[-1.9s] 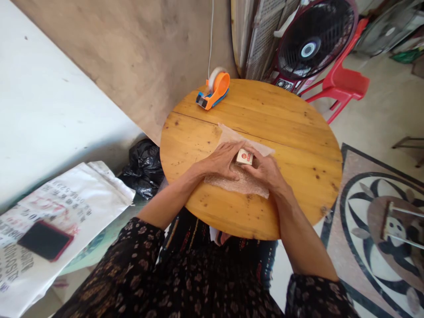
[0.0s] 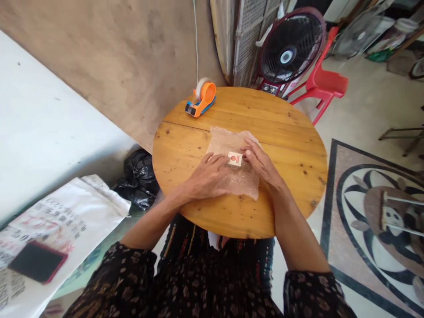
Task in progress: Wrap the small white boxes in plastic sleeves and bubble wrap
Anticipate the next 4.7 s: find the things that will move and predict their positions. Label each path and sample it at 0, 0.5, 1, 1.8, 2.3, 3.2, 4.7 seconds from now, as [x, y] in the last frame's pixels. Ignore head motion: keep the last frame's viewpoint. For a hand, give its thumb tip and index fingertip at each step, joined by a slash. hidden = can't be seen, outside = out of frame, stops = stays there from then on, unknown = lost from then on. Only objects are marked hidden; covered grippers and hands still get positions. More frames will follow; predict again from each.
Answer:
translucent bubble wrap sheet: [233, 164] [233, 162] [238, 153] stops
left hand: [228, 191]/[233, 172] [222, 186]/[224, 185] [230, 156]/[231, 157] [232, 153]/[230, 154] [233, 152]/[230, 154] [215, 157]/[205, 162] [226, 154]/[223, 155]
right hand: [246, 152]/[243, 139] [247, 150]/[243, 139] [253, 147]/[243, 140] [246, 155]/[244, 152] [240, 158]/[234, 157] [238, 161]/[231, 158] [238, 160]/[231, 159]

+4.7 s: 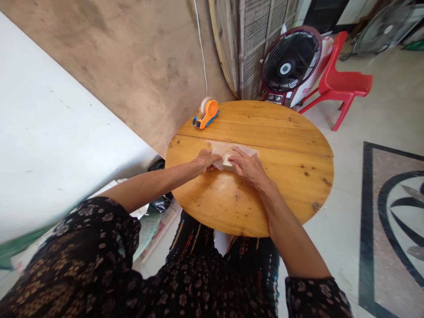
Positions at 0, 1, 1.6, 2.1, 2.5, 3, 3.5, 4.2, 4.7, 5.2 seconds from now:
translucent bubble wrap sheet: [231, 155] [232, 155] [238, 156] [238, 159] [240, 162] [246, 163] [246, 160] [245, 160] [244, 160] [239, 161]
left hand: [224, 157]/[221, 159] [226, 159]/[230, 160] [229, 160]/[232, 161] [232, 162]/[234, 162] [231, 165]/[239, 159] [231, 166]/[238, 163] [231, 166]/[238, 164] [232, 166]/[238, 164] [232, 166]/[243, 158] [234, 164]/[241, 154]
right hand: [233, 162]/[227, 162] [233, 162]/[229, 158] [242, 157]/[236, 154] [244, 156]/[240, 155] [245, 161]/[244, 162] [253, 165]/[260, 163] [253, 161]/[260, 157] [250, 159]/[254, 154] [241, 164]/[246, 165] [239, 160]/[244, 161]

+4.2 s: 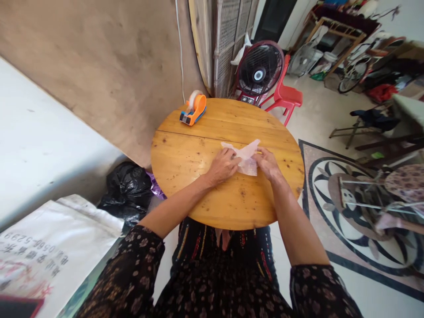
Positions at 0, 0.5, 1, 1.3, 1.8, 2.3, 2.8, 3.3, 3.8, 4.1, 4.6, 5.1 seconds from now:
translucent bubble wrap sheet: [246, 158] [246, 158] [242, 159] [241, 157] [237, 156] [234, 157] [236, 155] [235, 154] [237, 158] [237, 154] [235, 152] [240, 148]
left hand: [235, 164]/[238, 162] [234, 164]/[244, 156] [237, 162]/[242, 153] [237, 161]/[241, 152] [234, 163]/[240, 151] [231, 164]/[239, 150] [233, 162]/[237, 151] [233, 159]/[235, 160] [233, 160]/[239, 158] [238, 159]/[236, 162] stops
right hand: [251, 156]/[251, 152] [245, 162]/[247, 162] [245, 158]/[246, 159] [243, 155]/[245, 156] [240, 155]/[238, 155] [238, 163]/[235, 155] [238, 163]/[233, 159] [239, 163]/[232, 157] [240, 157]/[233, 156] [243, 152]/[236, 150] [237, 146]/[233, 139] [238, 132]/[238, 135]

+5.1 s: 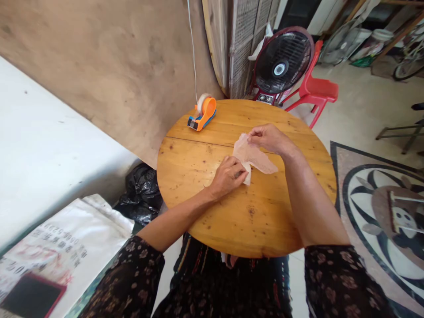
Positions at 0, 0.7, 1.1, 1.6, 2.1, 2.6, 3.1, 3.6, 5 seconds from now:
right hand: [248, 140]/[248, 143] [248, 145]/[249, 144] [251, 142]/[245, 140] [250, 143]/[245, 141] [244, 139]/[247, 142] [246, 140]/[248, 141] [246, 140]/[247, 140] [250, 139]/[251, 138] [273, 147]/[258, 146]

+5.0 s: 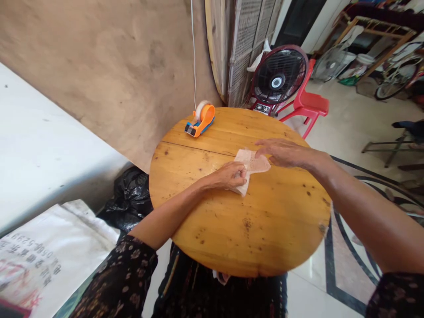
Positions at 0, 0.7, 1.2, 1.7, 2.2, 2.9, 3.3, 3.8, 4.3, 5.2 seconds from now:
translucent bubble wrap sheet: [249, 167] [245, 169] [244, 169] [245, 170] [244, 170] [244, 169] [244, 169] [244, 168] [244, 166] [242, 172]
right hand: [271, 159]/[255, 157] [250, 158]/[249, 159] [248, 154]/[248, 156] [247, 156]/[248, 156] [246, 157]/[248, 151] [248, 157]/[251, 158] [247, 156]/[247, 153] [249, 153]/[252, 153] [248, 150]/[250, 151] [248, 164]/[251, 166]

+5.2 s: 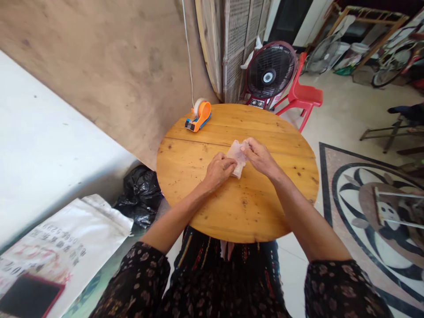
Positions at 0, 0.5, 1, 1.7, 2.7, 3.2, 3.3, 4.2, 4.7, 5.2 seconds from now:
translucent bubble wrap sheet: [237, 157] [234, 166] [232, 167] [231, 171] [231, 168] stops
left hand: [233, 165]/[237, 164] [233, 166]/[234, 167] [231, 169]/[227, 157] [224, 179]/[234, 159] [232, 174]/[234, 163] [225, 157]/[226, 162] [224, 158]/[225, 154] [225, 162]/[225, 161] stops
right hand: [242, 148]/[244, 150] [238, 163]/[238, 164] [237, 173]/[232, 171] [235, 179]/[228, 174] [232, 179]/[231, 165] [228, 170]/[227, 158] [228, 167]/[229, 155] [233, 168]/[235, 163] [234, 167]/[233, 164] [234, 167]/[236, 169]

